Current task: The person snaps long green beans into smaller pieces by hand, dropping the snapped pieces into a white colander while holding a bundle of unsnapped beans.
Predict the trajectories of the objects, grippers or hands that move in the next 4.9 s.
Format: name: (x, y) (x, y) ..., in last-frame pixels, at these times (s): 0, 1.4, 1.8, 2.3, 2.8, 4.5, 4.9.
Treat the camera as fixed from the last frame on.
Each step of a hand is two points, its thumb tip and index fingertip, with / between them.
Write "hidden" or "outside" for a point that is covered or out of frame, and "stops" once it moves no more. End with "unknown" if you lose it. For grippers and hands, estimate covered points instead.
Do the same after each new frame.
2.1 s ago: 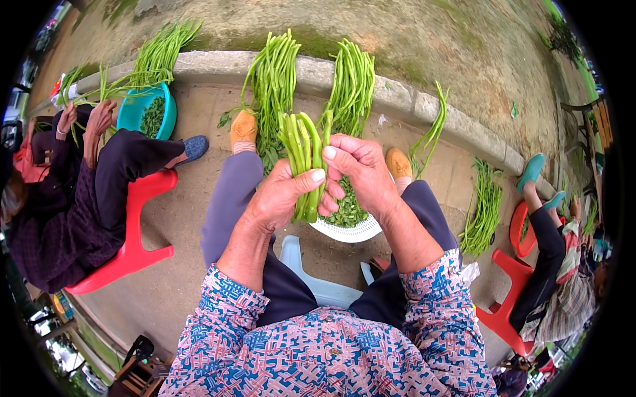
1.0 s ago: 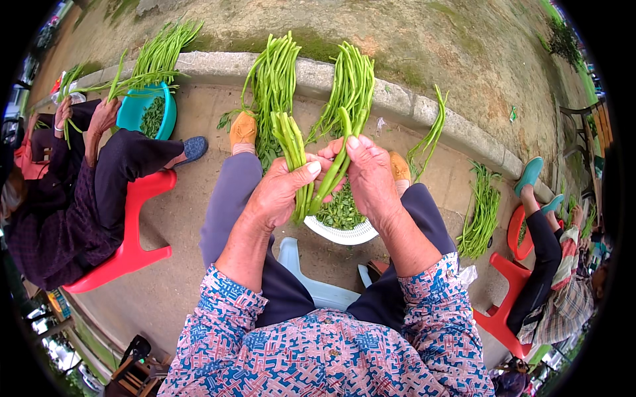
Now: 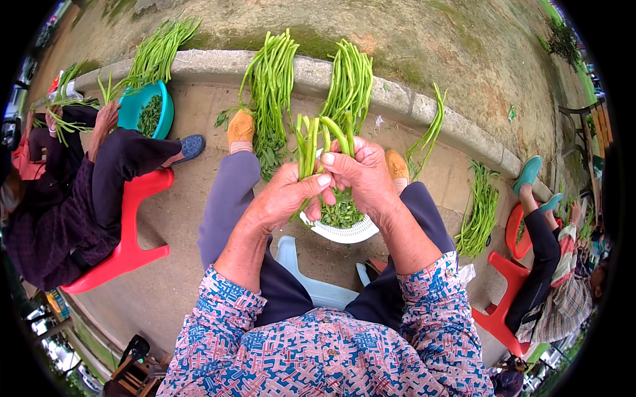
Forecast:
bundle of long green stalks: (318, 159) (343, 159) (353, 164) (342, 156) (355, 165) (344, 161) (344, 161)
left hand: (330, 179)/(336, 183) (326, 170)/(331, 183) (326, 169)/(328, 180) (331, 173)/(334, 176) (313, 155)/(323, 170) (312, 155)/(320, 162) (306, 153)/(315, 160)
right hand: (327, 155)/(328, 156) (339, 147)/(341, 149) (350, 137)/(346, 134) (330, 150)/(332, 150) (346, 136)/(344, 138) (331, 155)/(331, 150) (330, 157)/(333, 152)

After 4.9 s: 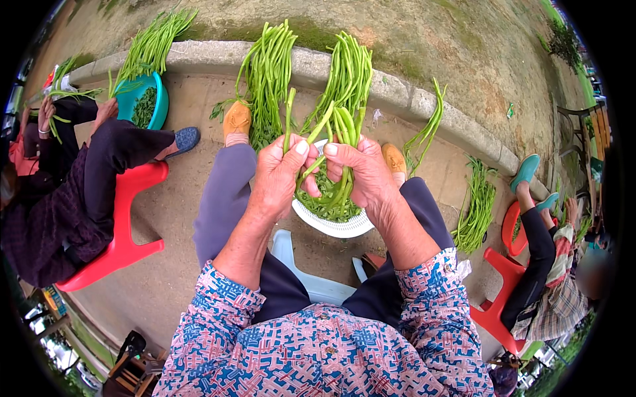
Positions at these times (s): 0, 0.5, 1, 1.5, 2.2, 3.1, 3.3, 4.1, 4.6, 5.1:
bundle of long green stalks: (344, 154) (341, 156) (340, 156) (342, 153) (343, 151) (340, 150) (338, 150) (328, 154) (326, 165) (330, 179)
left hand: (305, 144)/(314, 152) (306, 144)/(310, 146) (311, 145)/(314, 147) (305, 144)/(309, 145) (324, 153)/(327, 159) (328, 156)/(328, 149) (334, 160)/(330, 153) (321, 159)/(329, 143) (318, 162)/(334, 145) (331, 187)/(345, 166)

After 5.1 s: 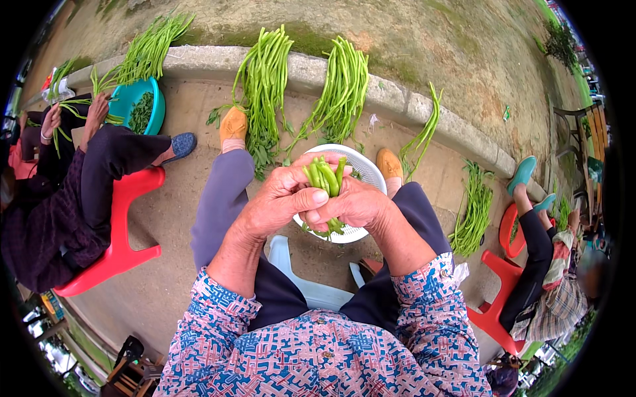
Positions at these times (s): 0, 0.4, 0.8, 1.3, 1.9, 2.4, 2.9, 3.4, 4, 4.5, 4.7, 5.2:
bundle of long green stalks: (326, 187) (322, 187) (300, 175) (283, 175) (271, 174) (282, 184) (293, 183) (268, 177) (258, 173) (255, 154) (260, 150) (341, 151)
short green stalk piece: hidden hidden hidden (274, 189) (270, 187) (260, 183) (253, 180) (255, 180) (259, 180) (260, 158) (257, 156) (255, 149)
left hand: (327, 195)/(341, 173) (325, 193)/(338, 182) (288, 151)/(308, 150) (230, 134)/(247, 128) (224, 134)/(242, 129) (198, 136)/(213, 135) (194, 136)/(210, 134) (208, 133)/(224, 131) (218, 129)/(236, 124) (222, 128)/(248, 113) (242, 131)/(255, 113) (262, 140)/(267, 120)
right hand: (310, 215)/(309, 209) (307, 218)/(293, 195) (304, 214)/(293, 195) (306, 200)/(301, 198) (304, 174)/(296, 198) (316, 161)/(300, 191) (315, 164)/(300, 184) (309, 180)/(311, 203) (302, 182)/(291, 195) (313, 170)/(300, 178) (317, 164)/(301, 174) (331, 150)/(313, 161)

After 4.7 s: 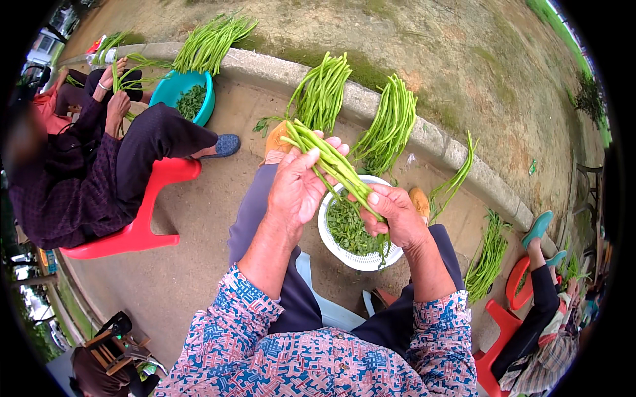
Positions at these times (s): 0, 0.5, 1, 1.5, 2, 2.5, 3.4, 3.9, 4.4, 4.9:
bundle of long green stalks: (340, 171) (382, 183) (519, 204) (506, 210) (507, 208) (483, 174) (467, 177) (463, 175) (466, 171) (466, 171)
short green stalk piece: (318, 174) (316, 167) (324, 168) (329, 170) (337, 172) (338, 179) (341, 181) (344, 182) (347, 177) (359, 170)
left hand: (310, 148)/(323, 134) (325, 161)/(331, 143) (333, 163)/(341, 149) (342, 168)/(344, 154) (347, 172)/(350, 160) (347, 179)/(347, 170) (351, 182)/(350, 174) (355, 183)/(353, 176) (355, 170)/(362, 167) (358, 174)/(358, 166)
right hand: (372, 193)/(353, 198) (386, 183)/(367, 189) (529, 190)/(514, 182) (515, 191)/(507, 190) (517, 188)/(510, 189) (484, 160)/(481, 166) (472, 171)/(470, 177) (466, 168)/(471, 172) (402, 179)/(394, 174) (376, 184)/(375, 179)

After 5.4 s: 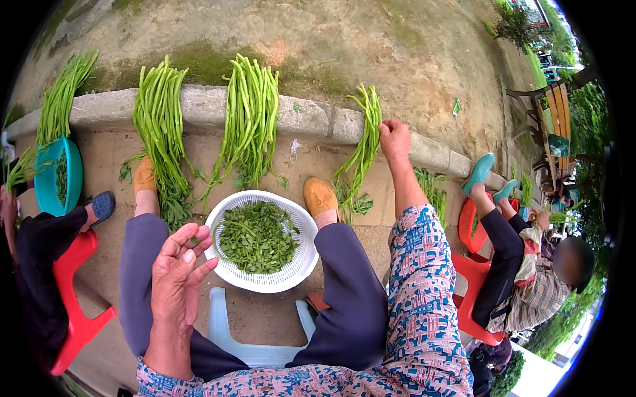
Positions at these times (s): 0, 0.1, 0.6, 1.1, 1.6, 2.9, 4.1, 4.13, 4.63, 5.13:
small bunch of leafy green stalks: hidden hidden hidden hidden hidden (290, 108) (312, 109) (314, 108) (233, 190) (173, 250)
left hand: (191, 251)/(194, 227) (191, 252)/(193, 229) (194, 252)/(198, 231) (181, 259)/(189, 237) (171, 261)/(181, 240) unknown
right hand: (381, 125)/(382, 124) (381, 117)/(382, 116) (383, 113)/(383, 112) (367, 116)/(371, 115) (305, 117)/(308, 120) (292, 115)/(289, 117) (301, 111)/(306, 116) (304, 110)/(308, 115) (237, 220)/(240, 218) (191, 284)/(191, 270)

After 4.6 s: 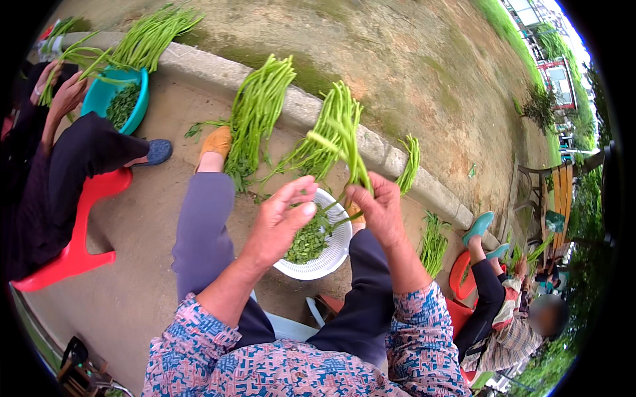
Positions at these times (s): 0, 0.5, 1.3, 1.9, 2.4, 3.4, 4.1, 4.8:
small bunch of leafy green stalks: (354, 169) (296, 193) (317, 207) (322, 204) (312, 209) (326, 210) (326, 221) (395, 224)
left hand: (314, 206)/(314, 181) (293, 196)/(303, 184) (312, 211)/(324, 201) (323, 214)/(326, 211) (274, 181)/(286, 185) (319, 212)/(323, 210) (304, 199)/(310, 206) (288, 185)/(294, 191)
right hand: (350, 188)/(349, 188) (291, 226)/(301, 214) (326, 208)/(325, 189) (335, 198)/(329, 204) (388, 185)/(376, 185) (335, 198)/(335, 192) (370, 189)/(362, 190) (482, 201)/(477, 203)

